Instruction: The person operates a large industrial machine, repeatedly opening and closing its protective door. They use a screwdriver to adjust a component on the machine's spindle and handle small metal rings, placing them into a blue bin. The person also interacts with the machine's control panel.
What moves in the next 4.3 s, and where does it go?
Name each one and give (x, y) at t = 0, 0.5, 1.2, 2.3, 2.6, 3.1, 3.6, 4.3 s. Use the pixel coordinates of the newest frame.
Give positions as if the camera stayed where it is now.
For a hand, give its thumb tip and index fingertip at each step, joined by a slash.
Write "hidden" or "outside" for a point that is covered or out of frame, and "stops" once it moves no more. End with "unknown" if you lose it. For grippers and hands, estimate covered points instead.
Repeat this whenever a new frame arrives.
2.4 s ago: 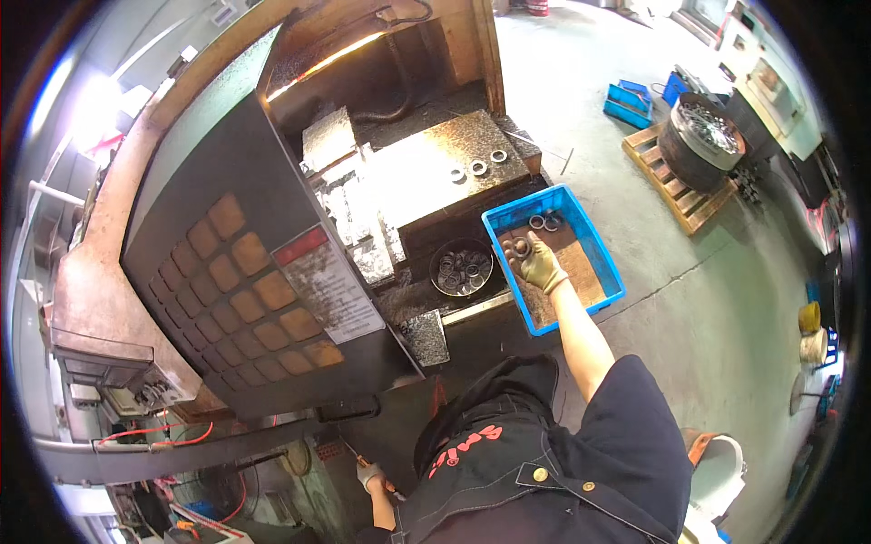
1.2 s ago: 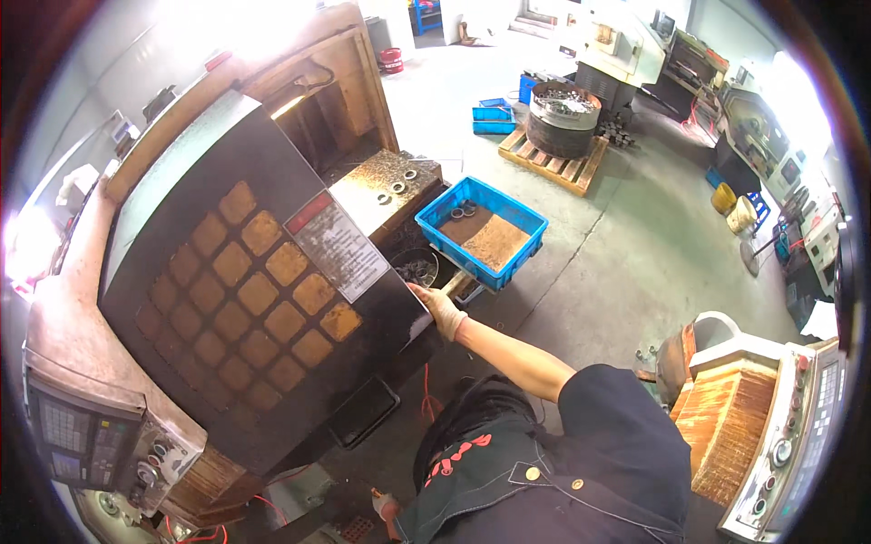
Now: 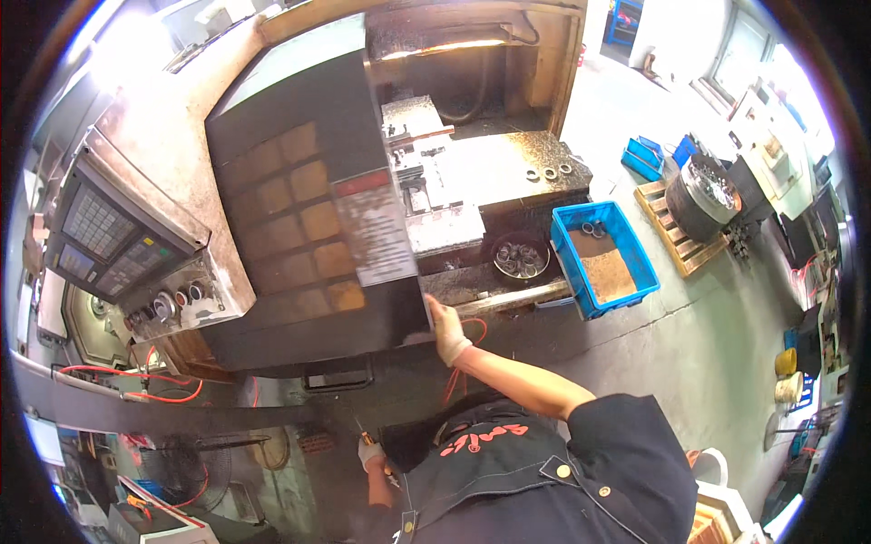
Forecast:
dark sliding door with rusty grid window: (310, 218) (258, 241) (227, 184) stops
orange-handled screwdriver: (366, 438) (369, 431) (380, 311) (352, 271) (349, 267) (352, 258) stops
small metal ring: hidden (346, 324) (429, 267) (349, 175) (352, 176) (344, 192) (355, 183) (344, 193)
left hand: (375, 442)/(367, 438) (385, 437)/(374, 426) (387, 326)/(377, 320) (360, 281)/(351, 280) (357, 275)/(350, 271) (362, 266)/(354, 264) stops
right hand: (427, 297)/(414, 306) (350, 315)/(339, 322) (428, 269)/(421, 273) (336, 182)/(343, 176) (341, 179)/(345, 178) (345, 180)/(340, 187) (344, 186)/(347, 185) (343, 184)/(339, 191)

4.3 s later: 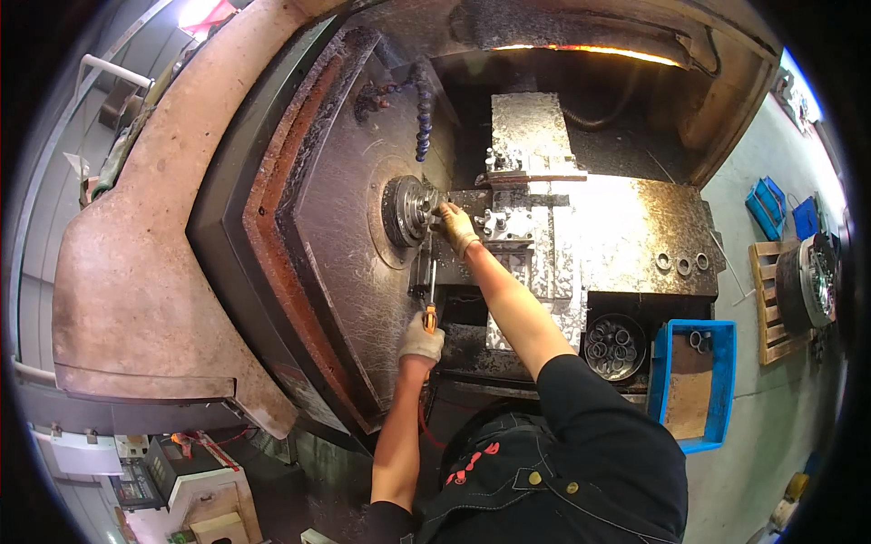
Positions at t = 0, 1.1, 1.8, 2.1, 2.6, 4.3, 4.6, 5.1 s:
dark sliding door with rusty grid window: (242, 279) (242, 279) (242, 279) (242, 279) (242, 279) (295, 398) (362, 460) (438, 456)
orange-handled screwdriver: (430, 313) (432, 282) (419, 442) (300, 484) (258, 432) (333, 463) (427, 487) (492, 538)
left hand: (438, 329)/(430, 319) (432, 299)/(422, 290) (434, 449)/(427, 434) (318, 475)/(303, 467) (268, 428)/(249, 403) (353, 472)/(343, 452) (429, 493)/(440, 486) (487, 542)/(497, 538)
right hand: (439, 203)/(433, 207) (435, 209)/(434, 208) (432, 208)/(438, 194) (437, 199)/(439, 198) (437, 206)/(442, 197) (417, 452)/(415, 427) (484, 470)/(481, 443) outside

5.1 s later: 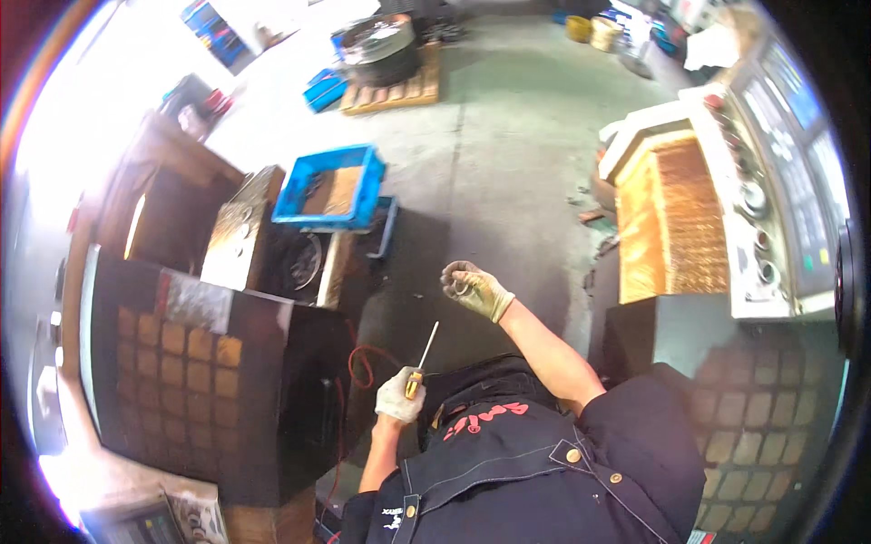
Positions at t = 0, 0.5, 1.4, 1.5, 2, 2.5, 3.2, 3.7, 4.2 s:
gray sliding door with grid window: (749, 422) (749, 422) (749, 422) (749, 422) (749, 422) (733, 437) (733, 432) (737, 435) (729, 437)
orange-handled screwdriver: (415, 378) (494, 336) (483, 379) (485, 388) (487, 437) (508, 361) (482, 286) (506, 288) (481, 278)
small metal ring: (459, 283) (568, 286) (548, 397) (552, 405) (534, 464) (579, 521) hidden hidden hidden
left hand: (420, 384)/(419, 373) (487, 346)/(492, 334) (464, 381)/(477, 374) (467, 389)/(480, 382) (469, 435)/(481, 430) (496, 370)/(502, 357) (474, 295)/(472, 289) (495, 295)/(495, 287) (476, 289)/(480, 281)
right hand: (458, 271)/(453, 266) (560, 288)/(565, 279) (564, 392)/(555, 392) (570, 403)/(560, 402) (549, 464)/(534, 470) (585, 537)/(584, 524) outside/(616, 538) stops

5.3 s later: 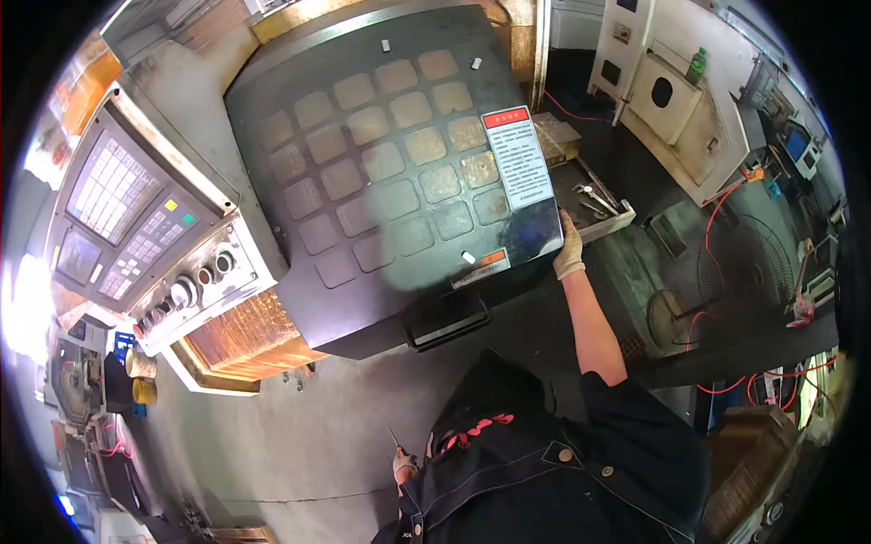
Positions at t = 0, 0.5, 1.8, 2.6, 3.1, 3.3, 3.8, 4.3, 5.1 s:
gray sliding door with grid window: (392, 184) (391, 177) (387, 172) (381, 187) (356, 188) (346, 181) (330, 190) (301, 211) (256, 165)
orange-handled screwdriver: (401, 452) (398, 445) (410, 444) (407, 448) (396, 458) (389, 451) (396, 450) (395, 445) (420, 337)
left hand: (411, 451)/(407, 450) (412, 450)/(405, 447) (422, 449)/(414, 450) (420, 453)/(412, 452) (408, 455)/(403, 452) (403, 452)/(399, 449) (405, 447)/(401, 446) (401, 445)/(400, 445) (428, 343)/(417, 337)
right hand: (563, 214)/(555, 207) (563, 214)/(554, 208) (568, 210)/(554, 202) (560, 214)/(544, 207) (519, 230)/(509, 223) (507, 233)/(496, 228) (486, 239)/(474, 246) (427, 263)/(418, 268) (397, 218)/(393, 221)

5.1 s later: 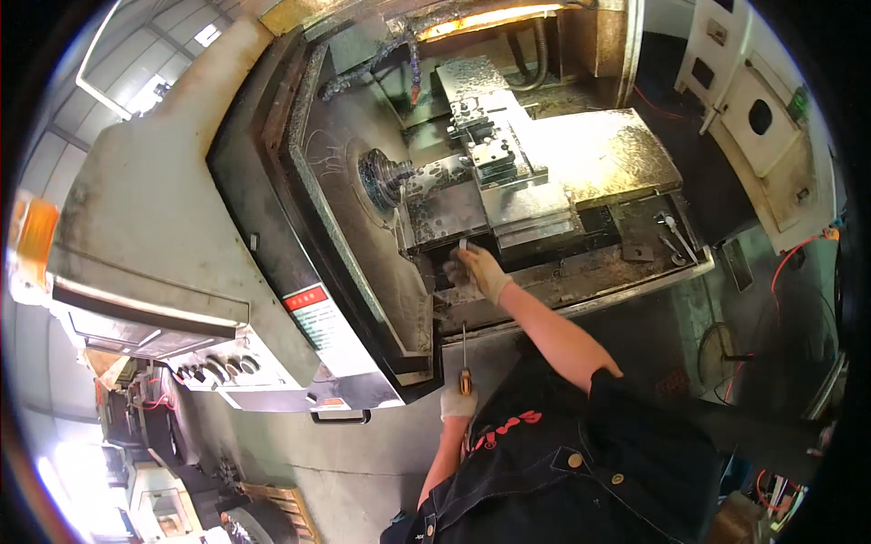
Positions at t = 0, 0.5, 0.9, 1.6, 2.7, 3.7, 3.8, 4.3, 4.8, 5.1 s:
gray sliding door with grid window: (286, 252) (286, 252) (286, 252) (286, 252) (286, 252) (286, 252) (286, 252) (333, 311) (401, 254) (438, 214)
orange-handled screwdriver: (465, 378) (446, 322) (428, 245) (435, 273) (289, 431) (303, 414) (302, 397) (385, 432) (524, 505) (470, 494)
small metal ring: (463, 246) (424, 147) (443, 152) (422, 151) (405, 161) (407, 165) (407, 165) hidden hidden hidden
small metal ring: (407, 171) (407, 171) (428, 166) (432, 162) (420, 158) (430, 253) (440, 312) (431, 410) hidden hidden
left hand: (473, 386)/(463, 376) (460, 325)/(445, 319) (439, 252)/(426, 251) (448, 275)/(435, 272) (301, 433)/(283, 408) (307, 415)/(291, 393) (304, 406)/(297, 389) (399, 437)/(377, 432) (530, 506)/(528, 507) (483, 498)/(476, 498)
right hand: (456, 252)/(452, 250) (408, 169)/(426, 157) (426, 169)/(428, 164) (417, 179)/(420, 174) (417, 174)/(417, 168) (430, 257)/(424, 248) (439, 315)/(429, 308) (425, 390)/(420, 384) (551, 362)/(541, 334) (595, 342)/(592, 311)

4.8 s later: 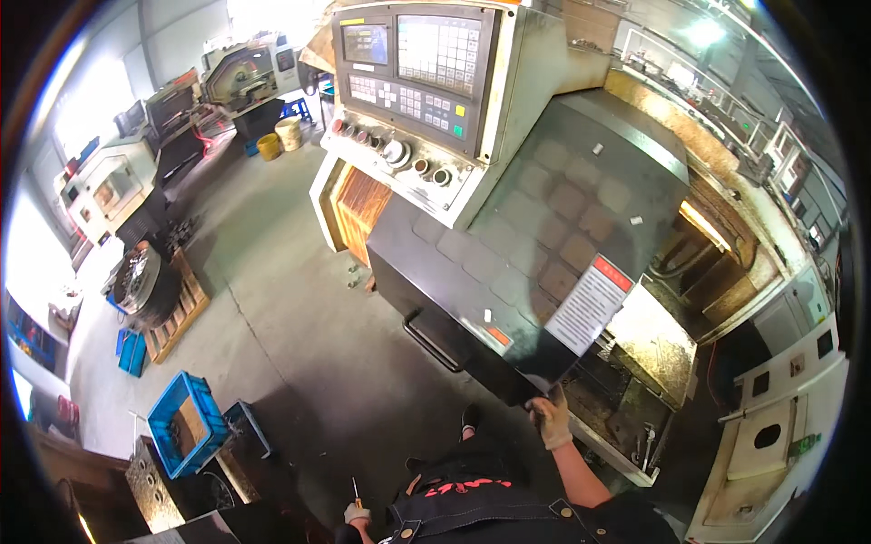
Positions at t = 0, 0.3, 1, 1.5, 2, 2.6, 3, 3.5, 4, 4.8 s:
gray sliding door with grid window: (538, 252) (564, 262) (526, 260) hidden hidden hidden hidden hidden hidden hidden
orange-handled screwdriver: (358, 500) (339, 447) (347, 519) outside (405, 542) (389, 535) (404, 524) (373, 514) (352, 504) (371, 493)
small metal ring: hidden hidden hidden (280, 421) (226, 498) hidden hidden hidden hidden hidden
pair of small metal rings: hidden hidden (173, 437) (173, 437) (173, 437) (173, 437) (183, 441) (169, 431) (170, 422) (196, 420)
left hand: (362, 506)/(357, 505) (344, 461)/(338, 455) (355, 525)/(350, 522) outside (405, 529)/(409, 536) (384, 530)/(391, 536) (395, 516)/(404, 526) (368, 504)/(378, 517) (352, 492)/(357, 507) (366, 482)/(376, 493)
right hand: (537, 400)/(545, 381) (557, 428)/(570, 412) (432, 391)/(432, 389) (282, 425)/(281, 428) (228, 500)/(220, 492) (182, 418)/(180, 417) (195, 443)/(194, 442) (177, 432)/(180, 434) (178, 420)/(178, 426) (201, 419)/(204, 419)

